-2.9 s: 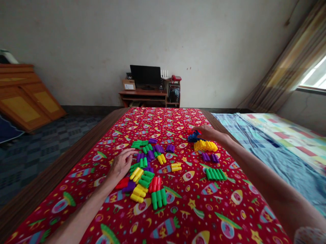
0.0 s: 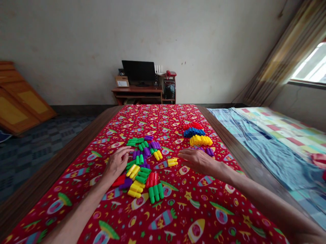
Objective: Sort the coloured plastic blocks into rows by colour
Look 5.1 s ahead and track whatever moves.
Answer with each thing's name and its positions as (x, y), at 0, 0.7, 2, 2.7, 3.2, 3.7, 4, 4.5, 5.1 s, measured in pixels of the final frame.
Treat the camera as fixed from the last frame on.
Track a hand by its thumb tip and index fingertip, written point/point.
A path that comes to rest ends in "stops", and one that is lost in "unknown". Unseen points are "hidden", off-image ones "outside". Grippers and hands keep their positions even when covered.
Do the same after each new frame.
purple block: (155, 145) (155, 145) (203, 147) (201, 150) stops
purple block: hidden hidden (138, 159) (139, 159) (138, 160) (138, 160) (138, 160) (161, 163) (165, 169)
wide red block: (152, 179) (160, 172) stops
left hand: (128, 153)/(133, 152) (145, 160)/(150, 156) (143, 158)/(145, 154) (142, 158)/(146, 155) (142, 158)/(146, 155) (143, 158)/(146, 155) (144, 158)/(146, 155) (161, 162)/(158, 157) (166, 169)/(165, 183)
right hand: (179, 166)/(174, 162) (160, 174)/(160, 169) (201, 142)/(196, 143) (202, 150)/(196, 147) (205, 151)/(197, 148) (215, 151)/(212, 155) (213, 147)/(212, 152) (167, 176)/(162, 158) (174, 170)/(165, 162)

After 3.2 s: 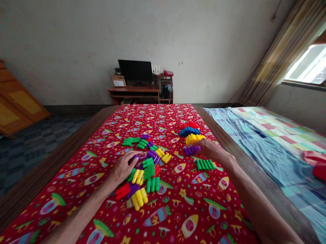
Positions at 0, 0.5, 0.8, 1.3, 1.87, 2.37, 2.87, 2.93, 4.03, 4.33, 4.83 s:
purple block: (134, 159) (134, 159) (134, 159) (156, 162) (160, 168) (160, 172) (204, 142) (205, 144) hidden hidden hidden
small purple block: (150, 144) (150, 144) (150, 144) (150, 144) (150, 144) (150, 144) (150, 144) (150, 144) (150, 144) (151, 145) (157, 151)
green two-peg block: (154, 148) (154, 148) (154, 148) (154, 148) (154, 148) (154, 148) (154, 148) (154, 148) (154, 148) (154, 148) (172, 159)
left hand: (138, 157)/(142, 154) (138, 157)/(142, 155) (140, 157)/(141, 155) (155, 160)/(153, 155) (160, 167)/(160, 181) (162, 169)/(165, 164) (149, 159)/(152, 156) (148, 158)/(151, 156) (145, 147)/(153, 145) (152, 149)/(155, 144) (159, 154)/(164, 149)
right hand: (200, 149)/(192, 147) (210, 149)/(208, 153) (208, 146)/(208, 150) (162, 174)/(157, 157) (169, 169)/(159, 160) (162, 176)/(157, 168) (206, 146)/(201, 142) (208, 147)/(204, 145) unknown

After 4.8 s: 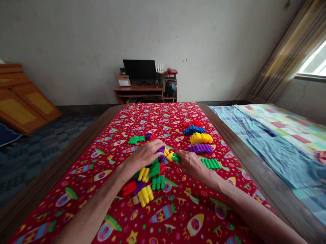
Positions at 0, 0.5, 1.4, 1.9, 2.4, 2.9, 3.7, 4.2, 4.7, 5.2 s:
small purple block: (161, 150) (171, 160) (214, 145) (213, 147) (212, 148) hidden hidden hidden hidden hidden
small purple block: (148, 136) (148, 136) (148, 136) (148, 136) (152, 134) (187, 150) (211, 141) (212, 145) hidden hidden
wide purple block: (157, 153) (157, 153) (157, 153) (157, 153) (157, 153) (157, 153) hidden hidden (160, 151) (180, 151)
green two-peg block: (177, 157) (175, 180) stops
left hand: (163, 153)/(168, 148) (173, 162)/(174, 144) (154, 139)/(157, 137) (142, 136)/(145, 130) (152, 138)/(152, 133) (189, 157)/(184, 154) (181, 146)/(180, 150) (177, 147)/(179, 150) (163, 153)/(166, 150) (179, 147)/(182, 144)
right hand: (177, 164)/(174, 158) (174, 166)/(163, 155) (215, 147)/(211, 143) (216, 151)/(207, 146) (211, 141)/(207, 139) (185, 150)/(181, 148) (210, 145)/(205, 139) (211, 146)/(205, 142) (186, 168)/(186, 171) (183, 158)/(180, 146)

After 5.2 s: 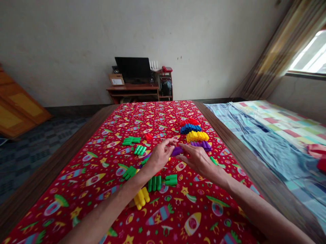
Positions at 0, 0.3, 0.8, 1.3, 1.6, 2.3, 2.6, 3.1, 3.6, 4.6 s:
wide purple block: (176, 150) (178, 149) (179, 154) (200, 144) stops
wide red block: (158, 169) (158, 169) (158, 169) (158, 169) (158, 169) (158, 169) (158, 166) (157, 160) (154, 171) (186, 118)
left hand: (175, 147)/(178, 143) (177, 149)/(177, 142) (181, 158)/(181, 144) (169, 140)/(171, 137) (164, 137)/(167, 135) (157, 170)/(162, 163) (148, 165)/(151, 149) (150, 164)/(152, 154) (153, 163)/(152, 151) (149, 164)/(154, 164)
right hand: (179, 158)/(176, 146) (182, 154)/(177, 143) (181, 159)/(176, 153) (200, 147)/(198, 144) (200, 148)/(198, 144) (168, 171)/(169, 174) (153, 174)/(154, 174) (155, 171)/(153, 159) (153, 176)/(144, 168) (186, 121)/(182, 120)

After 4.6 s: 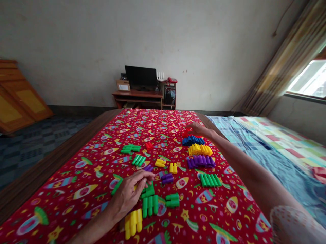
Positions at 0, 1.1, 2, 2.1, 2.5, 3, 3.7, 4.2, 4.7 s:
small red block: (149, 146) (149, 146) (149, 146) (149, 146) (149, 146) (148, 148) (199, 127) (197, 131) hidden
left hand: (148, 178)/(154, 179) (149, 180)/(156, 182) (147, 193)/(156, 179) (147, 195)/(155, 180) (138, 171)/(144, 168) (133, 167)/(139, 165) (133, 168)/(140, 169) (133, 169)/(140, 169) (121, 159)/(126, 155)
right hand: (189, 133)/(185, 131) (197, 130)/(191, 131) (183, 138)/(179, 140) (170, 162)/(165, 163) (149, 215)/(141, 202) (151, 148)/(146, 148) (199, 130)/(192, 125) (194, 130)/(188, 126) (158, 161)/(156, 163)

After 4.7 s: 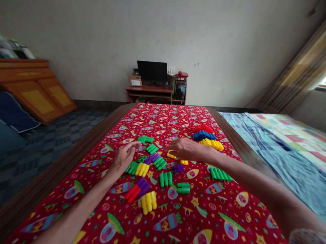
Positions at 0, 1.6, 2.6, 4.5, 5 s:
long red block: (133, 193) (154, 159) (156, 155) (212, 128) hidden
left hand: (137, 147)/(141, 145) (157, 163)/(155, 170) (159, 158)/(163, 163) (154, 164)/(163, 163) (152, 161)/(157, 154)
right hand: (171, 151)/(168, 153) (155, 157)/(151, 155) (158, 157)/(158, 153) (211, 127)/(208, 130) (178, 157)/(174, 158)

